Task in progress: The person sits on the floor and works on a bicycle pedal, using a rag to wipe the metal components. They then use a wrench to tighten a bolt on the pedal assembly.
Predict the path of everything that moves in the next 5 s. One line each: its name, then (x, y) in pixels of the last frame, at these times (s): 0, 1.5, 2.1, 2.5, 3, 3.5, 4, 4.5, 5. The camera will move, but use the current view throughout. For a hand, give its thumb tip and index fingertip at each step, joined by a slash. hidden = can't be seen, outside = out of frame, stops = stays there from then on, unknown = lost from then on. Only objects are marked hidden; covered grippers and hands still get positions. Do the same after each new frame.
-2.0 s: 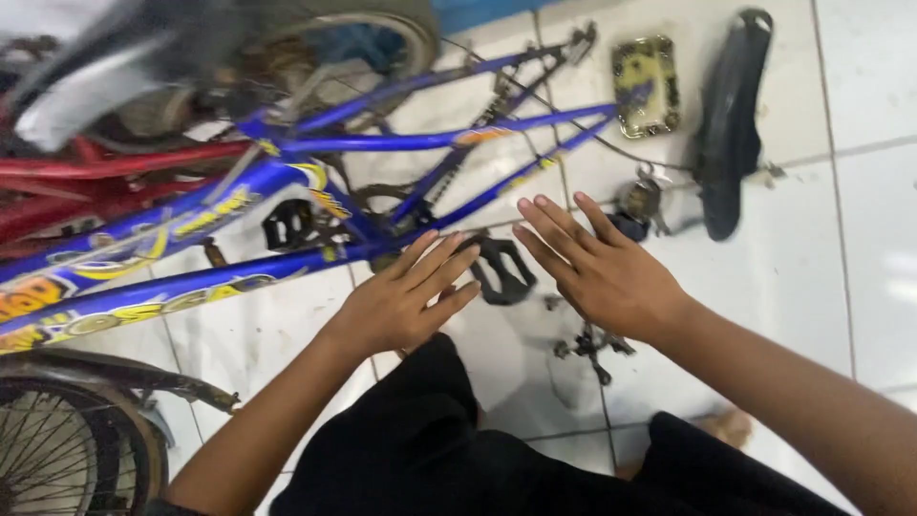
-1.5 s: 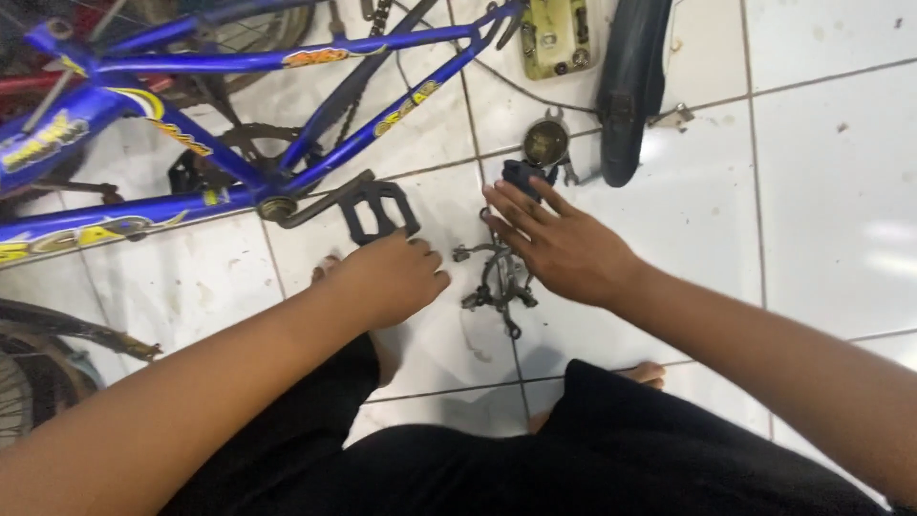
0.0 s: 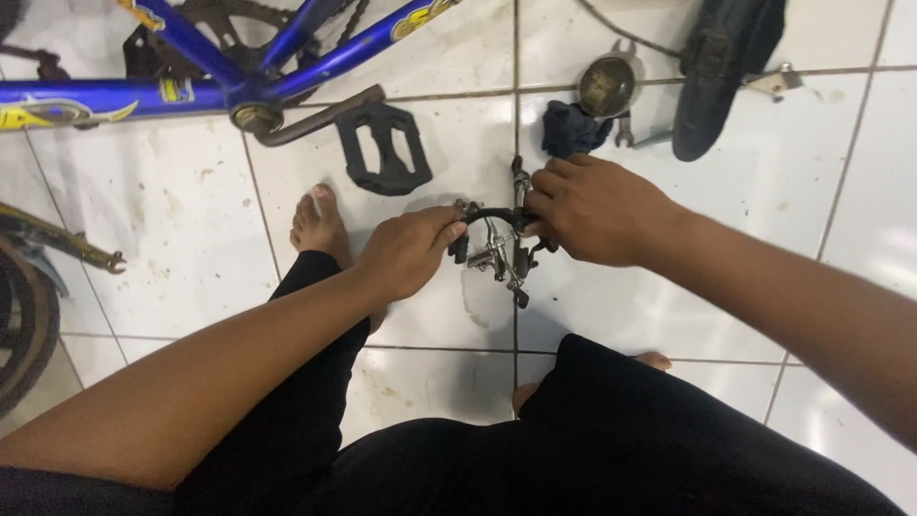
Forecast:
silver brake caliper: (499, 258) (499, 258) (525, 245) (502, 239) (453, 225) (446, 232) (444, 212) (430, 245) (363, 333)
black brake caliper: (497, 219) (392, 208) (397, 211) (369, 190) stops
left hand: (457, 213)/(457, 225) (363, 193)/(349, 174) (372, 201)/(343, 193) (437, 250)/(417, 250) (418, 220)/(403, 204) (419, 255)/(438, 220) (425, 216)/(452, 196) (415, 235)/(423, 222) (343, 264)/(363, 231)
right hand: (531, 232)/(543, 209) (478, 223)/(477, 203) (534, 213)/(551, 175) (528, 199)/(527, 173) (473, 175)/(476, 161) (505, 203)/(517, 212) (522, 200)/(532, 215) (489, 239)/(512, 239) (407, 307)/(399, 279)

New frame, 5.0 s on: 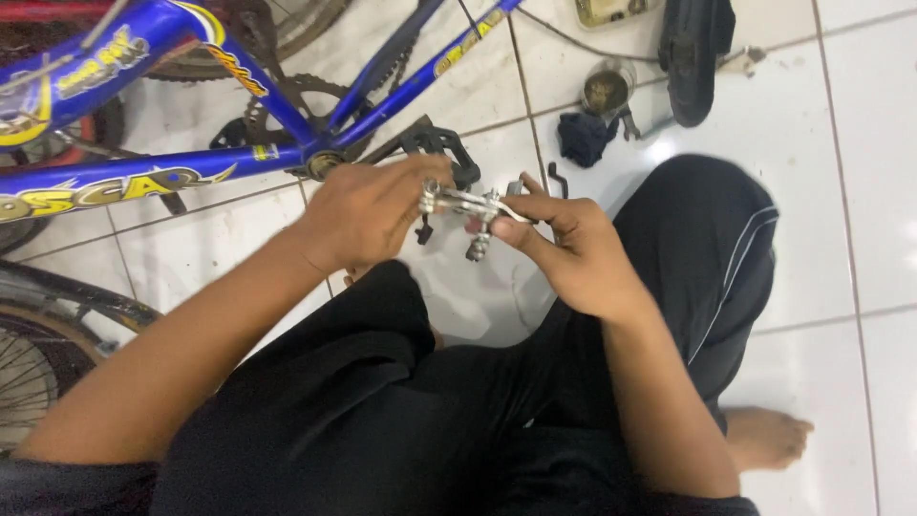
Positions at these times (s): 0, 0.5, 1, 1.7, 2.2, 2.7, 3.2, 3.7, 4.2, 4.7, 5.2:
silver brake caliper: (470, 211) (444, 111) (429, 124) (453, 120) (436, 139) (436, 121) (441, 114) (437, 127) (422, 143) (424, 159) (428, 166)
clear plastic tray of oily parts: (616, 9) (616, 9) (616, 9) (616, 9) (616, 9) (616, 9) outside outside outside outside (508, 102)
left hand: (431, 203)/(440, 183) (426, 179)/(429, 172) (403, 171)/(422, 200) (474, 99)/(483, 136) (433, 125)/(449, 155) (432, 119)/(449, 146) (439, 111)/(460, 140) (435, 126)/(459, 156) (422, 140)/(449, 176) (450, 147)/(450, 193) (448, 162)/(452, 199)
right hand: (490, 224)/(478, 208) (454, 151)/(450, 134) (431, 164)/(432, 145) (443, 172)/(461, 153) (598, 85)/(606, 71) (619, 6)/outside (614, 47)/(590, 45) (607, 19)/(593, 22) (610, 22)/(592, 21) (590, 150)/(592, 159) (532, 198)/(533, 210)

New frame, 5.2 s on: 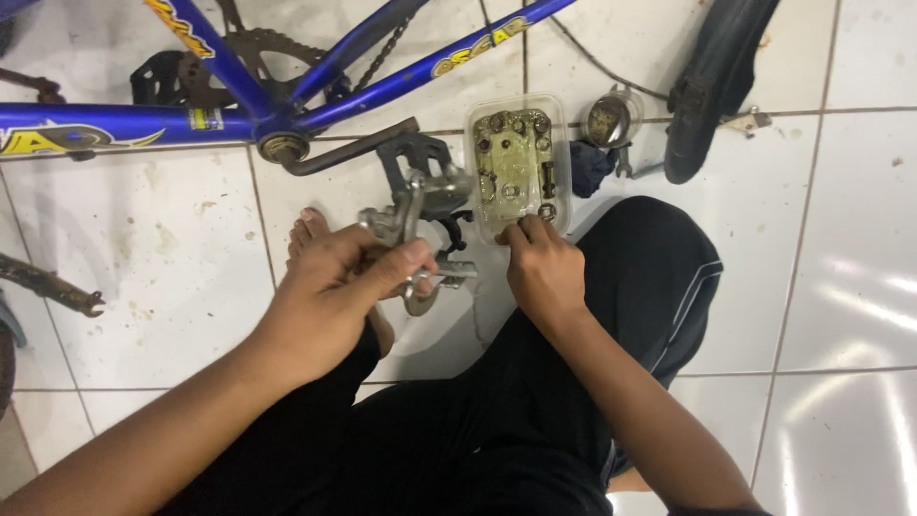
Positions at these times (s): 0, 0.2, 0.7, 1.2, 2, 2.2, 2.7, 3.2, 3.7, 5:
silver brake caliper: (415, 234) (410, 230) (402, 227) (393, 210) (399, 221) (396, 221) (398, 224) (395, 224) stops
clear plastic tray of oily parts: (517, 165) (520, 160) (524, 154) (491, 166) (488, 173) (491, 168) (497, 153) (499, 149) (492, 150) (505, 147)
left hand: (441, 246)/(436, 271) (432, 241)/(421, 274) (412, 239)/(425, 278) (399, 224)/(419, 249) (411, 226)/(428, 254) (405, 225)/(420, 261) (406, 228)/(419, 259) (402, 231)/(419, 255) (404, 232)/(421, 264) (397, 228)/(416, 255)
right hand: (512, 232)/(512, 245) (510, 223)/(508, 233) (534, 223)/(522, 217) (486, 234)/(474, 223) (524, 200)/(538, 167) (530, 201)/(536, 173) (531, 194)/(538, 163) (530, 191)/(539, 160) (533, 194)/(536, 157) (540, 201)/(547, 160)

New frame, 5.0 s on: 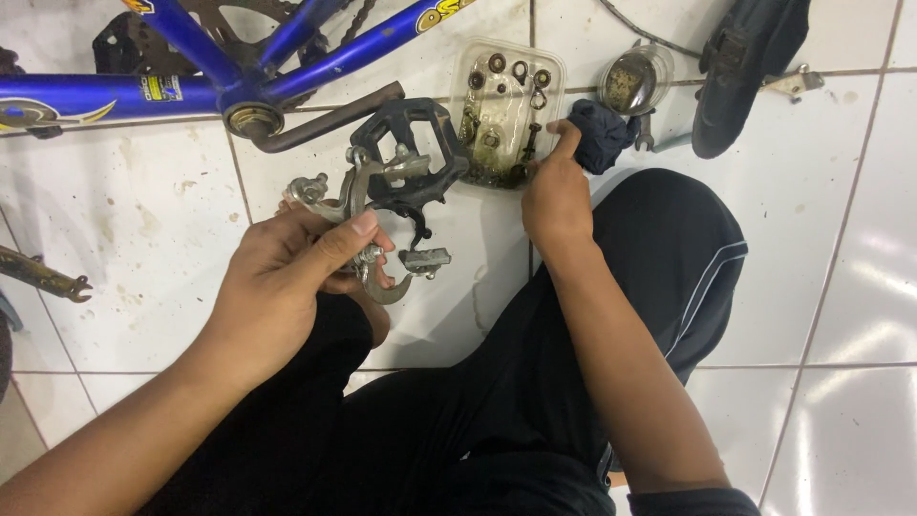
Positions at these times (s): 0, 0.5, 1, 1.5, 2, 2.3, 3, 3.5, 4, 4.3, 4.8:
silver brake caliper: (361, 215) (386, 218) (378, 213) (377, 211) (375, 215) (379, 213) (383, 202) (385, 193) (385, 201) stops
clear plastic tray of oily parts: (507, 116) (502, 126) (499, 146) stops
left hand: (368, 218)/(394, 247) (381, 223)/(415, 251) (371, 222)/(405, 241) (370, 217)/(404, 241) (371, 226)/(402, 246) (373, 224)/(410, 240) (377, 212)/(417, 239) (388, 213)/(416, 228) (385, 218)/(415, 238) stops
right hand: (547, 178)/(556, 130) (540, 183)/(549, 141) (523, 178)/(552, 154) (548, 165)/(556, 154) (544, 171)/(543, 163) (540, 173)/(535, 166) (522, 115)/(517, 112) (502, 123)/(500, 113) (516, 114)/(503, 100) (522, 118)/(509, 120) (504, 129)/(496, 129)

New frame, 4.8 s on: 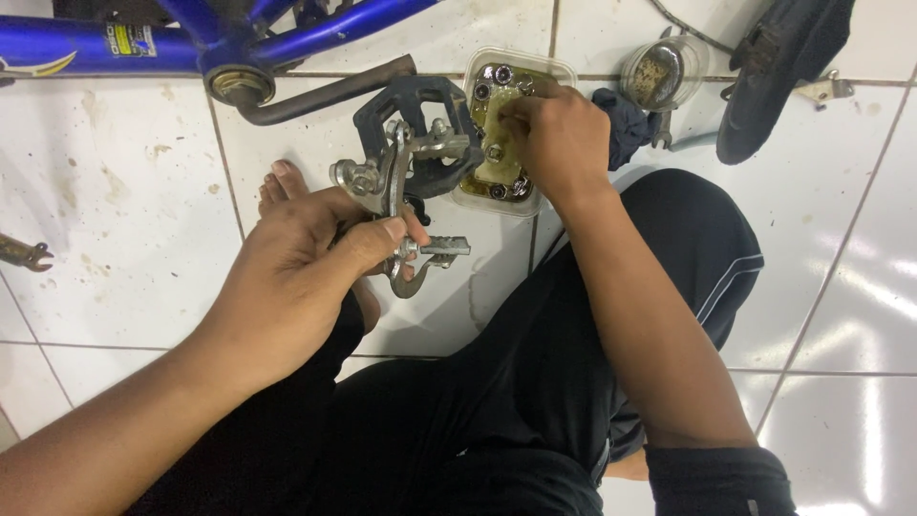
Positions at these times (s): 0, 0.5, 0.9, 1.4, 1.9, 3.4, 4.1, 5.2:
silver brake caliper: (397, 201) (388, 199) (389, 201) (329, 200) (216, 235) (287, 163) stops
left hand: (395, 219)/(421, 240) (385, 215)/(413, 233) (386, 221)/(414, 239) (319, 242)/(361, 249) (218, 264)/(245, 271) (269, 170)/(277, 179) stops
right hand: (517, 115)/(508, 114) (539, 116)/(528, 102) (507, 116)/(524, 107) (516, 115)/(517, 110) (522, 111)/(515, 113) (532, 121)/(527, 115) (561, 130)/(563, 121) (520, 135)/(532, 125)

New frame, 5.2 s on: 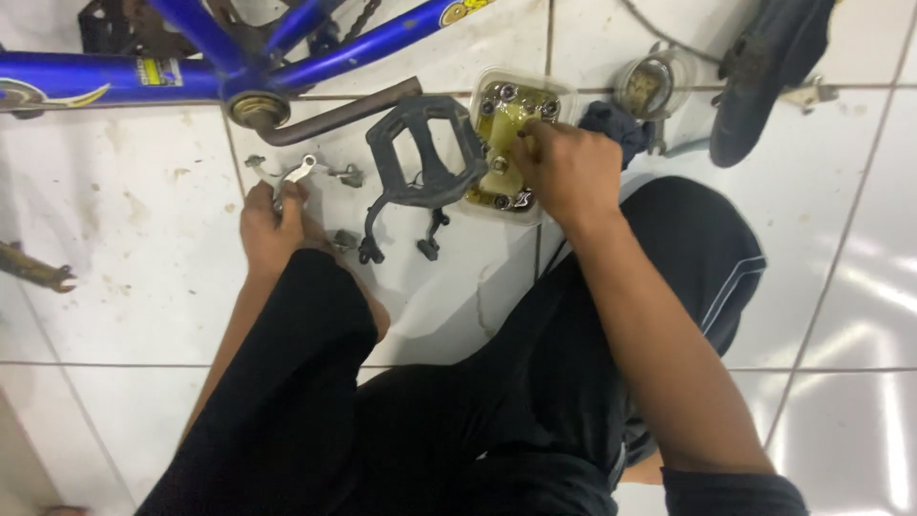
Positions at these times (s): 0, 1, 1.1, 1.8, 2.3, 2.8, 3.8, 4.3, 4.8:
silver brake caliper: (298, 186) (297, 187) (299, 189) (294, 192) (296, 218) hidden hidden hidden hidden
dark blue rag: (616, 129) (616, 129) (616, 129) (610, 143) (513, 219) (396, 229) (312, 195) (318, 207) (328, 251)
small dark nut: hidden (595, 170) (594, 168) hidden hidden (456, 194) hidden hidden hidden
left hand: (286, 186)/(286, 198) (306, 201)/(278, 202) (304, 199)/(277, 202) (325, 206)/(275, 192) (332, 320)/(332, 250) (346, 221)/(348, 207) (339, 247)/(291, 171) (326, 240)/(315, 165) (322, 279)/(323, 179)
right hand: (519, 147)/(530, 137) (581, 163)/(584, 158) (581, 166)/(585, 160) (609, 157)/(617, 155) (540, 237)/(547, 239) (472, 197)/(449, 202) (357, 219)/(357, 204) (357, 259)/(363, 186) (388, 278)/(375, 267)

